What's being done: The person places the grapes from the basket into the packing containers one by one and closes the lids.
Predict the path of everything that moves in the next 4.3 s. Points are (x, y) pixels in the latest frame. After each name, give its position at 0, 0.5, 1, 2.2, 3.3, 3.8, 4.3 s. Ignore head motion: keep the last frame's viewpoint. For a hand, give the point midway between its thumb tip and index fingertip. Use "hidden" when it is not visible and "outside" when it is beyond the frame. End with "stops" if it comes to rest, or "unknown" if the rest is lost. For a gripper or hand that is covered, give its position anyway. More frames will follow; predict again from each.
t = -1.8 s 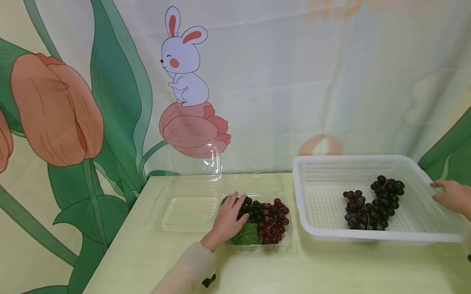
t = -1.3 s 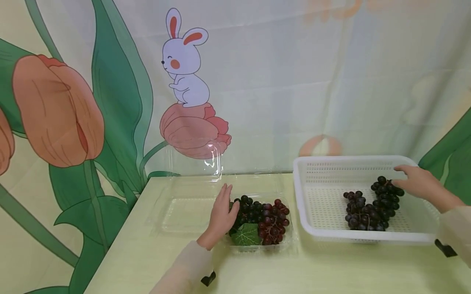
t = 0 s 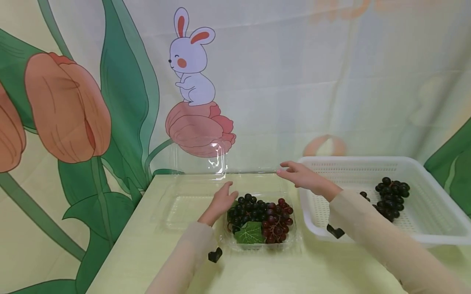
right hand: (268, 165) (257, 173) (259, 179) (265, 183) (267, 180) (270, 178) (271, 176)

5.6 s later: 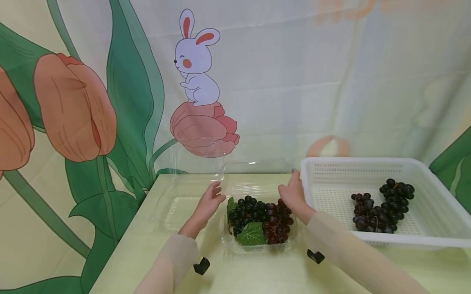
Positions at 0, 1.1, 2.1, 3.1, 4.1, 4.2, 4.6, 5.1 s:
left hand: (219, 183) (209, 190) (216, 208) (218, 219) stops
right hand: (277, 174) (277, 191) (280, 213) (281, 217) stops

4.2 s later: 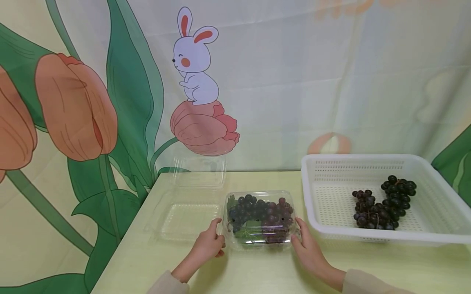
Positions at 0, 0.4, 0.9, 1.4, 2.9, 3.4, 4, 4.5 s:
clear plastic clamshell container filled with grapes: (260, 220) (260, 220) (260, 220) (259, 221) (260, 215) (261, 206) (262, 197) (262, 192)
left hand: (219, 218) (219, 219) (219, 219) (218, 219) (236, 223) (239, 215) (239, 203) (239, 198)
right hand: (282, 216) (282, 217) (283, 216) (283, 217) (271, 224) (270, 217) (268, 205) (268, 198)

